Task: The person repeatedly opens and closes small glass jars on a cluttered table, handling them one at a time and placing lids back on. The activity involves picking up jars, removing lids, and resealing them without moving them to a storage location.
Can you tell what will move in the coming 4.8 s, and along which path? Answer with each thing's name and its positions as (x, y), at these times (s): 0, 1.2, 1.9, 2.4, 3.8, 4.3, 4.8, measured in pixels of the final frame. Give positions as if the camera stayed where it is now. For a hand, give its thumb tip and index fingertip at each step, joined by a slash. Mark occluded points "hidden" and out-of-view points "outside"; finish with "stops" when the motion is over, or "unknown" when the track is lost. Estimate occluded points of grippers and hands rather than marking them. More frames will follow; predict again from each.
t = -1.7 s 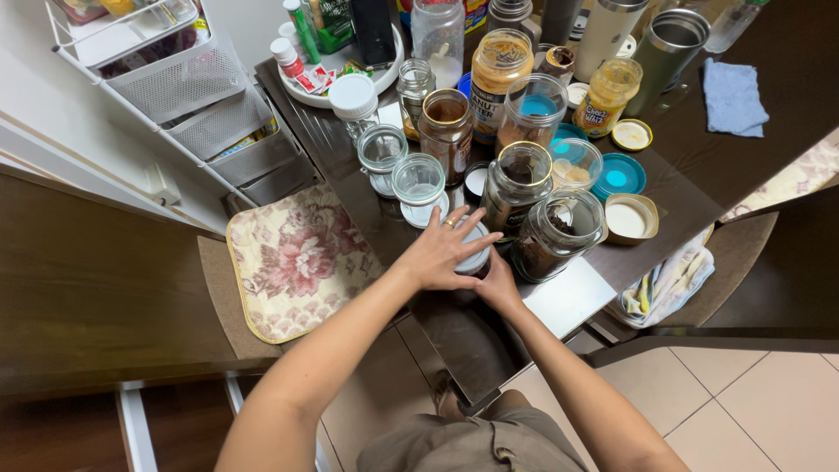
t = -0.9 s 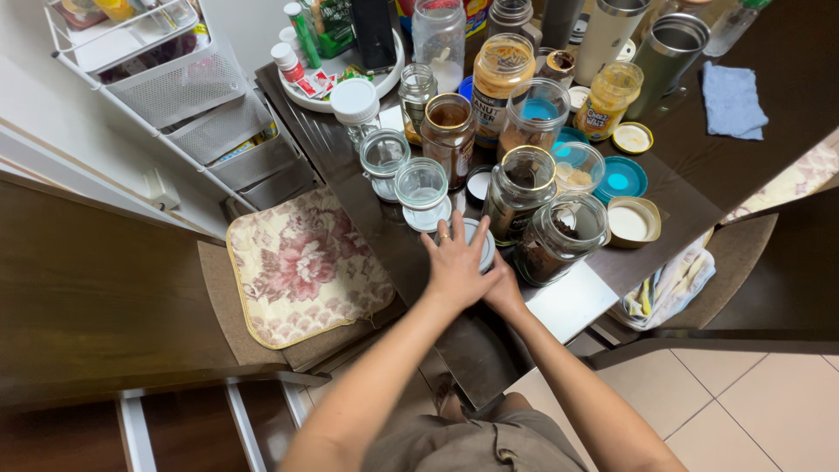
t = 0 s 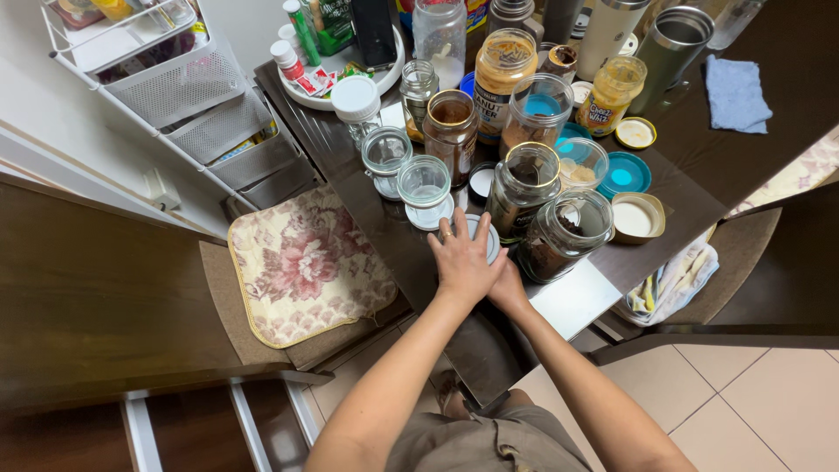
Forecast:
left hand: (505, 253)/(485, 212) (500, 272)/(490, 216) (504, 250)/(484, 210) (490, 281)/(504, 228) (512, 247)/(487, 205) (502, 273)/(514, 218) (514, 239)/(486, 202)
right hand: (471, 268)/(477, 252) (470, 272)/(486, 238) (470, 269)/(477, 251) (470, 276)/(480, 239) (480, 262)/(485, 233) (479, 272)/(488, 235) (478, 264)/(484, 252)

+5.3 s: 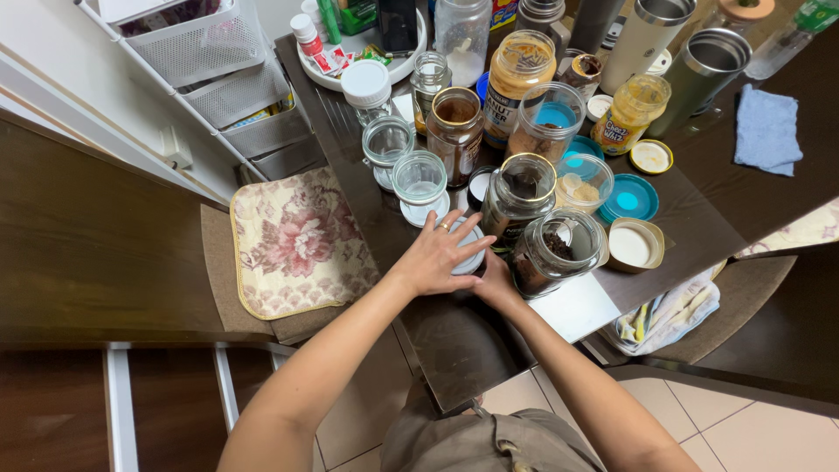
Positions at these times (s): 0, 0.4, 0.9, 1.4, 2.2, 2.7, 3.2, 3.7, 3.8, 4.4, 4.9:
left hand: (476, 285)/(494, 237) (495, 253)/(480, 216) (475, 284)/(490, 233) (492, 251)/(479, 215) (485, 268)/(487, 226) (495, 263)/(480, 212) (485, 267)/(488, 226) (493, 266)/(478, 214) (483, 275)/(486, 222) (491, 248)/(471, 208) (478, 276)/(490, 225)
right hand: (456, 278)/(473, 243) (460, 269)/(469, 252) (456, 275)/(472, 239) (460, 268)/(473, 260) (456, 272)/(474, 237) (461, 266)/(477, 235) (455, 272)/(473, 237) (460, 268)/(474, 236) (456, 275)/(474, 237) (461, 266)/(472, 257) (453, 275)/(474, 234)

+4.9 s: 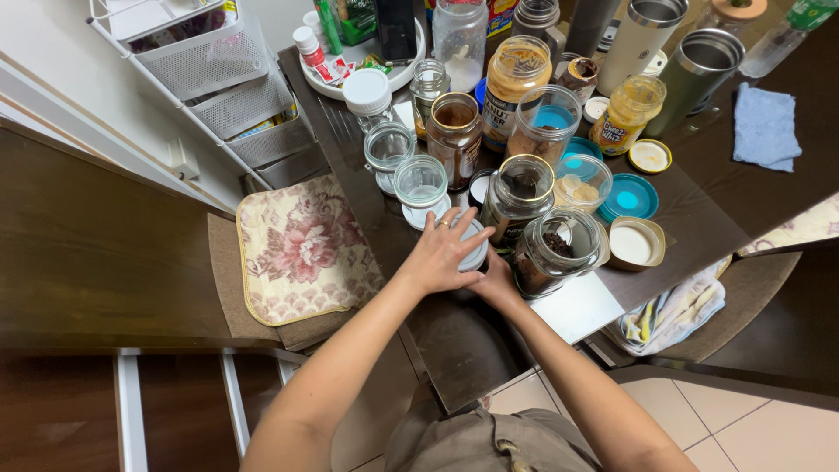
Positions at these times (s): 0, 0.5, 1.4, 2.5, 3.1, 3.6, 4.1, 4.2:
grey jar lid: (465, 245) (466, 244) (468, 244) (415, 244) (442, 265) (452, 255) stops
small clear glass jar: hidden hidden hidden (460, 261) (456, 256) (454, 257) (448, 250) (446, 247)
left hand: (479, 278)/(490, 227) (493, 251)/(474, 209) (491, 266)/(483, 220) (396, 228)/(399, 220) (410, 255)/(413, 247) (420, 251)/(423, 246) (411, 234)/(391, 225) (410, 228)/(385, 217)
right hand: (455, 278)/(474, 237) (462, 268)/(472, 258) (460, 270)/(478, 236) (459, 286)/(470, 246) (450, 288)/(464, 244) (450, 284)/(467, 243) (440, 276)/(462, 239) (440, 273)/(459, 237)

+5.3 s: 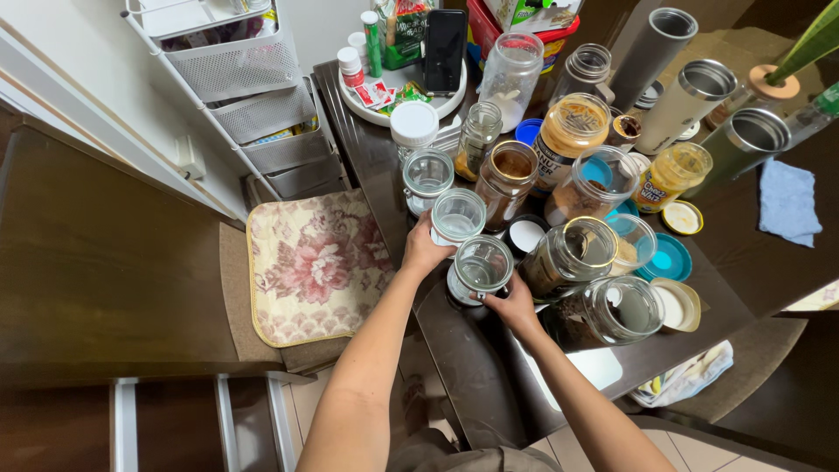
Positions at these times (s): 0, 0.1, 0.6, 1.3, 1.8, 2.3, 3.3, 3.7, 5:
grey jar lid: (468, 285) (468, 285) (468, 285) (468, 285) (468, 285) (458, 270) (474, 269) stops
small clear glass jar: (478, 270) (476, 265) (468, 247) (465, 229) (468, 219) (463, 216) (481, 252) stops
small clear glass jar: (456, 219) (455, 215) (452, 202) (445, 193) stops
glass jar with white lid: (414, 130) (414, 130) (414, 130) (417, 121) (415, 119) (375, 146) (456, 286) (480, 298) (491, 295)
left hand: (462, 244)/(441, 208) (460, 240)/(440, 205) (451, 233)/(438, 196) (434, 126)/(395, 77) (433, 129)/(411, 81) (393, 144)/(365, 104) (475, 322)/(468, 257) (497, 342)/(499, 278) (526, 313)/(509, 276)
right hand: (473, 294)/(492, 257) (471, 291)/(492, 254) (467, 279)/(488, 240) (463, 275)/(483, 245) (462, 273)/(490, 243) (458, 266)/(484, 233) (482, 324)/(501, 270) (481, 344)/(504, 284) (482, 325)/(489, 308)

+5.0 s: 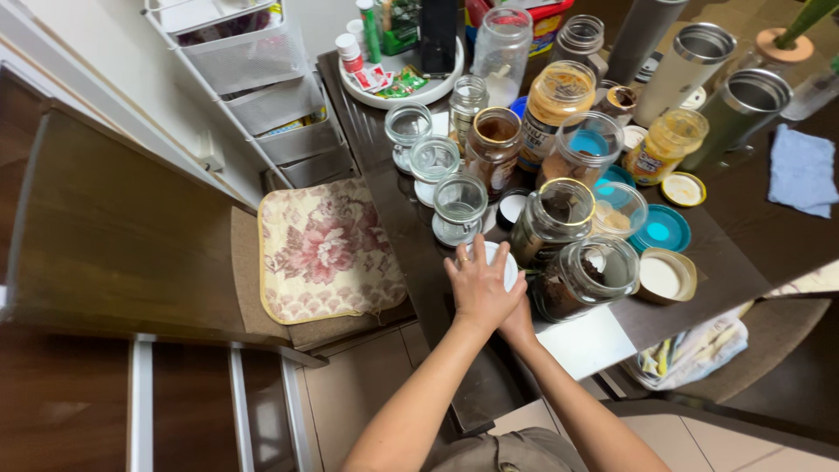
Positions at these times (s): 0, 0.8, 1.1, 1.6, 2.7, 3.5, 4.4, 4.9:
left hand: (521, 279)/(505, 242) (527, 294)/(524, 255) (534, 287)/(513, 244) (518, 307)/(529, 263) (523, 306)/(533, 261) (519, 309)/(538, 264) (496, 309)/(529, 251) (537, 290)/(497, 240)
right hand: (482, 297)/(490, 282) (490, 298)/(500, 269) (491, 296)/(495, 274) (491, 308)/(499, 277) (494, 303)/(503, 275) (495, 306)/(505, 271) (494, 307)/(505, 271) (491, 307)/(499, 283)

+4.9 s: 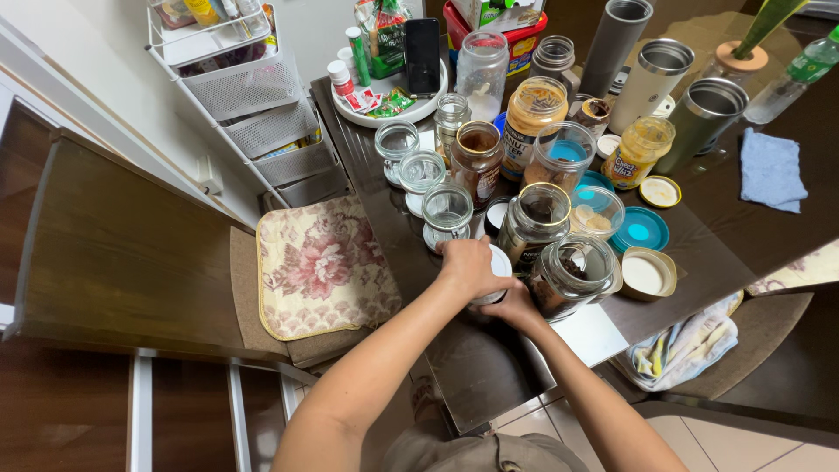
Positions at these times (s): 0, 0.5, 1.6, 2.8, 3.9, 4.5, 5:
left hand: (517, 290)/(478, 245) (477, 307)/(514, 255) (512, 293)/(486, 245) (481, 311)/(506, 247) (479, 313)/(518, 256) (486, 312)/(501, 248) (499, 296)/(490, 251)
right hand: (477, 312)/(484, 288) (473, 308)/(487, 272) (475, 309)/(482, 287) (473, 308)/(487, 273) stops

